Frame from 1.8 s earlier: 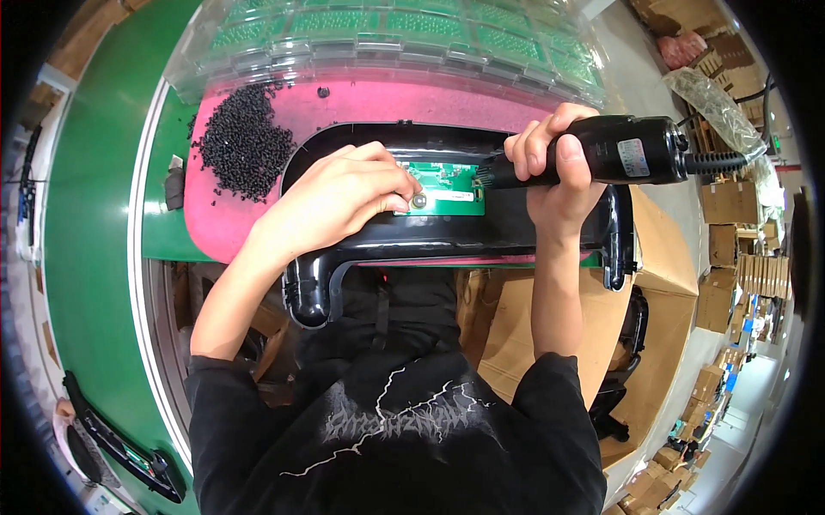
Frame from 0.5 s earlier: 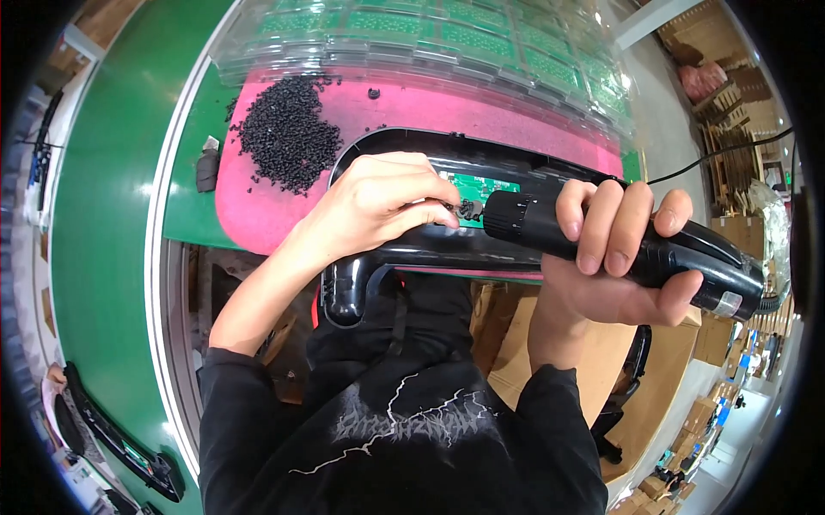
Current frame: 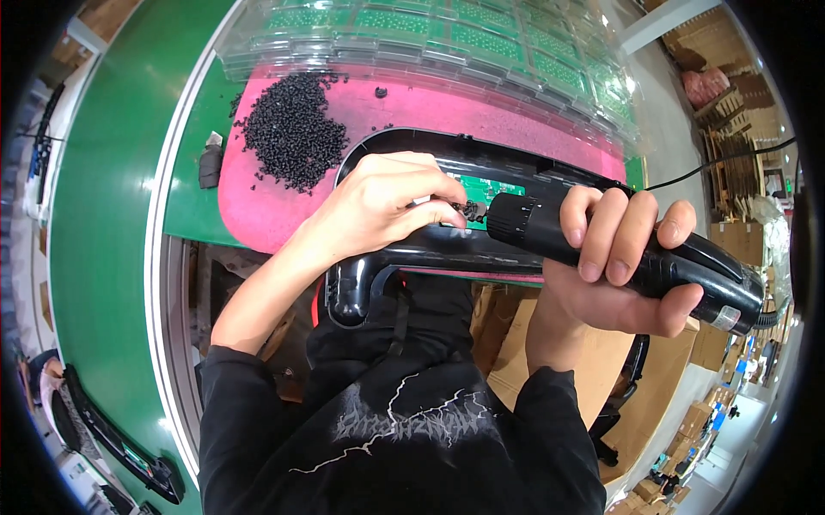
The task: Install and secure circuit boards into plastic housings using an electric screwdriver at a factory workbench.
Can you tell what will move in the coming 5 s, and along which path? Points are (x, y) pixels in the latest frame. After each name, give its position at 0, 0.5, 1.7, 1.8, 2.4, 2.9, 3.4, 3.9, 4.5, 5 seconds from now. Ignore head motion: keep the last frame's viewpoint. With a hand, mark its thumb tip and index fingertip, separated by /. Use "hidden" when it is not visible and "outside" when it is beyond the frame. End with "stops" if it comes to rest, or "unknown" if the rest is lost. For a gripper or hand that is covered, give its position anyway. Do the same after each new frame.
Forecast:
black electric screwdriver: (625, 255) (623, 259) (585, 182) (582, 163) (594, 212) (598, 224) (611, 254) (609, 260) (573, 239) (570, 228)
left hand: (457, 221)/(453, 197) (456, 203)/(454, 190) (446, 172)/(430, 169) (444, 181)/(438, 175) (445, 200)/(440, 182) (451, 202)/(448, 191) (460, 222)/(455, 204) (453, 223)/(454, 206) (451, 201)/(431, 192) (446, 214)/(439, 197)
right hand: (701, 319)/(675, 238) (691, 332)/(668, 244) (574, 170)/(551, 142) (546, 152)/(542, 136) (619, 226)/(572, 164) (608, 237)/(567, 186) (659, 300)/(619, 224) (635, 277)/(592, 209) (500, 258)/(517, 204) (478, 235)/(497, 214)

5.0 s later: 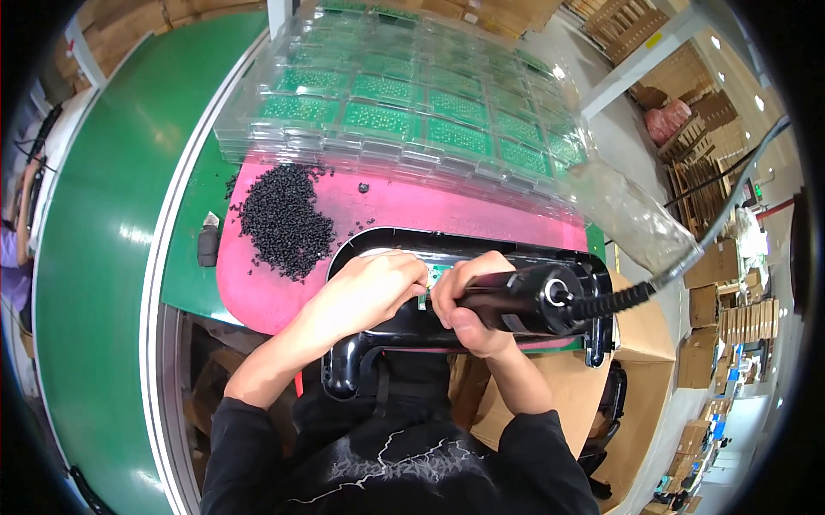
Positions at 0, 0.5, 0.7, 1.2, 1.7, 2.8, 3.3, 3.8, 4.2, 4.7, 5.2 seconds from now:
black electric screwdriver: (516, 299) (541, 316) (553, 319) (581, 290) (552, 277) (547, 214) stops
black plastic housing: (458, 283) (458, 283) (458, 283) (458, 283) (458, 283) (492, 300) (511, 332) (177, 87) (62, 274) (86, 383) (86, 383)
green circuit board: (436, 281) (436, 281) (436, 281) (436, 281) (436, 281) (460, 299) (483, 334) (131, 173) (80, 305) (97, 398) (97, 398)
left hand: (420, 294)/(415, 280) (420, 309)/(419, 293) (429, 311)/(428, 295) (427, 301)/(425, 290) outside (317, 279)/(309, 292) (240, 279)/(258, 281) (142, 350)/(160, 312) (110, 318)/(112, 287) (126, 293)/(147, 261) (381, 302)/(394, 296)
right hand: (447, 311)/(461, 293) (536, 341)/(529, 284) (587, 347)/(552, 292) (569, 293)/(562, 272) (514, 286)/(528, 268) unknown

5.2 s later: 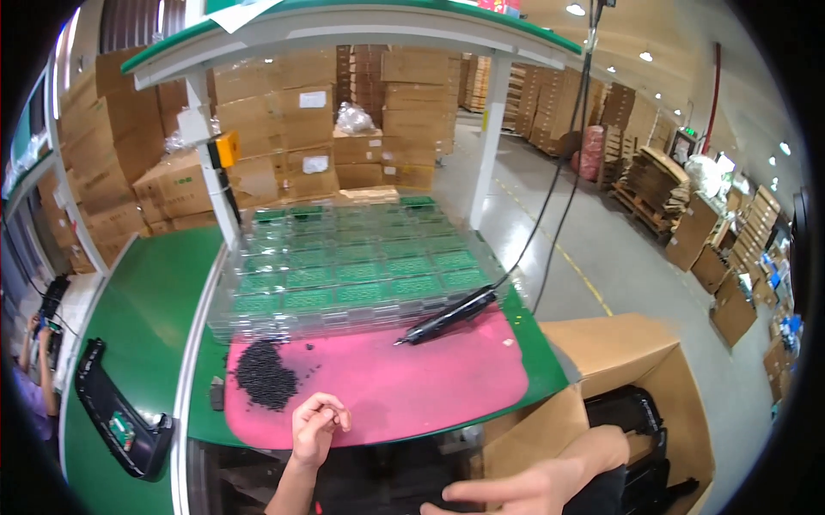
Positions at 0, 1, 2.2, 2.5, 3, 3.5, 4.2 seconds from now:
black plastic housing: hidden (630, 488) (652, 479) (679, 440) (514, 416) (380, 390) (397, 384)
left hand: (328, 410)/(337, 406) outside unknown
right hand: outside (613, 432)/(620, 421) (671, 459)/(670, 463) (741, 414)/(738, 411) (536, 469)/(528, 402) (355, 415)/(334, 384) (286, 412)/(282, 415)

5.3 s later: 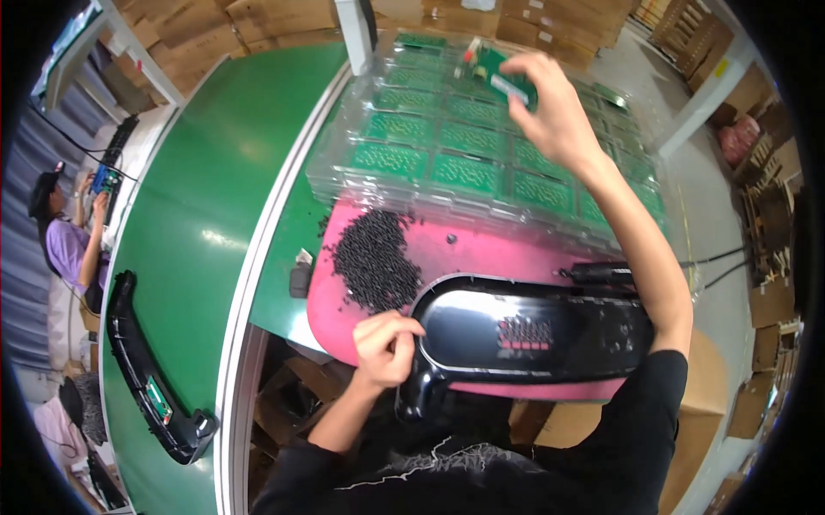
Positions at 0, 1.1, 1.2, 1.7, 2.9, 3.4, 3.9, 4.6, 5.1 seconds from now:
black electric screwdriver: (616, 273) (616, 273) (616, 273) (616, 273) (630, 255) (618, 252) (605, 368) (584, 384) (612, 309)
green circuit board: (498, 76) (516, 331) (517, 320) (510, 317) (507, 307) stops
left hand: (407, 326)/(418, 330) (477, 353)/(489, 304) (481, 342)/(490, 296) (476, 335)/(483, 293) (395, 263)/(407, 248) (393, 244)/(393, 239) (481, 303)/(487, 299) (486, 314)/(500, 308) (472, 289)/(478, 282)
right hand: (515, 95)/(509, 71) (546, 366)/(563, 322) (548, 347)/(562, 312) (540, 343)/(553, 308) (661, 270)/(672, 250) (627, 236)/(623, 223) (662, 450)/(658, 386) (610, 468)/(614, 384) (610, 302)/(600, 281)

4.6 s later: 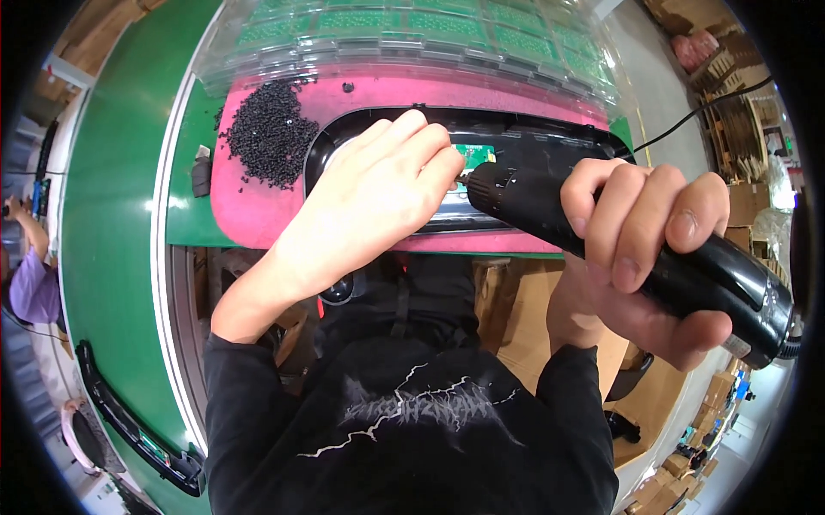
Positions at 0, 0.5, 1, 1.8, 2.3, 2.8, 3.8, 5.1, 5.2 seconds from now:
black electric screwdriver: (625, 245) (606, 142) (585, 116) (571, 152) (537, 143) (521, 100) (565, 153) (535, 175) (534, 171)
left hand: (426, 178)/(444, 162) (401, 155)/(407, 144) (383, 171)/(422, 159) (412, 168)/(428, 143) (403, 154)/(412, 131) (395, 128)/(402, 113) (410, 173)/(424, 142) (411, 163)/(401, 157) (409, 166)/(402, 158)
right hand: (706, 390)/(696, 233) (611, 123)/(585, 98) (578, 87)/(559, 83) (684, 175)/(607, 113) (643, 189)/(532, 97) (484, 84)/(471, 70) (652, 145)/(554, 95) (453, 190)/(459, 146) (432, 196)/(440, 147)

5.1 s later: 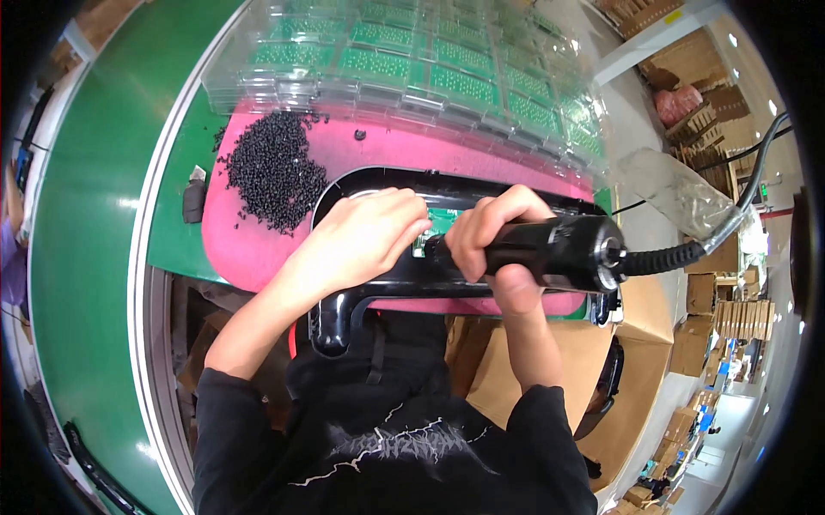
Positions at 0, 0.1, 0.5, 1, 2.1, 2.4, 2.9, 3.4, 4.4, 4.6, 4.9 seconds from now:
black electric screwdriver: (535, 251) (534, 246) (554, 256) (587, 278) (577, 203) (550, 146) (550, 157) (550, 168) stops
black plastic housing: (458, 238) (458, 238) (458, 238) (458, 238) (458, 238) (458, 238) (431, 169) (65, 210) (61, 256) stops
green circuit board: (441, 229) (441, 229) (441, 229) (441, 229) (441, 229) (441, 229) (325, 175) (194, 213) (67, 274) stops
black plastic housing: hidden hidden hidden hidden (620, 373) (620, 373) (620, 373) (620, 373) (542, 296) (522, 268) (479, 244)
left hand: (423, 225)/(413, 218) (421, 227)/(415, 218) (424, 251)/(417, 235) (429, 251)/(435, 233) (309, 186)/(308, 207) (278, 263)/(286, 270) (126, 336)/(161, 275) (65, 332)/(64, 285) (428, 278)/(400, 289) (382, 294)/(344, 307) (315, 321)/(304, 333)
right hand: (480, 272)/(486, 230) (456, 272)/(469, 228) (607, 280)/(550, 232) (656, 316)/(599, 255) (602, 190)/(582, 187) (597, 156)/(590, 152) (641, 319)/(650, 321) (558, 394)/(548, 397) (495, 347)/(478, 335) (477, 354)/(455, 341) (559, 96)/(547, 69)

